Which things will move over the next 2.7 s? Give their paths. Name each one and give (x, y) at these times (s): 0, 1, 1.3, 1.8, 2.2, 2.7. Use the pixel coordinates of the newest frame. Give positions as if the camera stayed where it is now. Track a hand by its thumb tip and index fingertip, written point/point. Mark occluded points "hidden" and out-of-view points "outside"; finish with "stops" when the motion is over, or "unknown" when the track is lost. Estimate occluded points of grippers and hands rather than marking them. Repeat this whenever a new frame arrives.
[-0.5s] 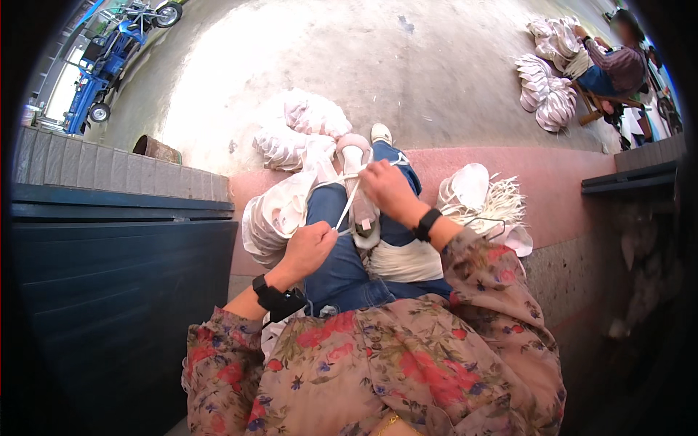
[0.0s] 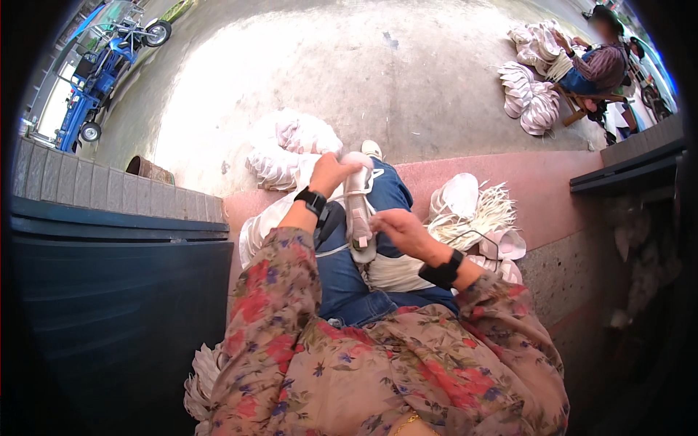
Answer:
white shoelace: (363, 196) (375, 203) (347, 199) (333, 185) (346, 183) hidden
left hand: (354, 160)/(339, 162) (327, 179)/(323, 168) (339, 210)/(340, 213) (337, 194)/(336, 197) (340, 192)/(338, 195) (341, 208)/(330, 204)
right hand: (380, 225)/(378, 224) (534, 212)/(530, 206) (361, 205)/(365, 202) (347, 180)/(354, 179) (350, 183)/(356, 185) (345, 206)/(349, 206)

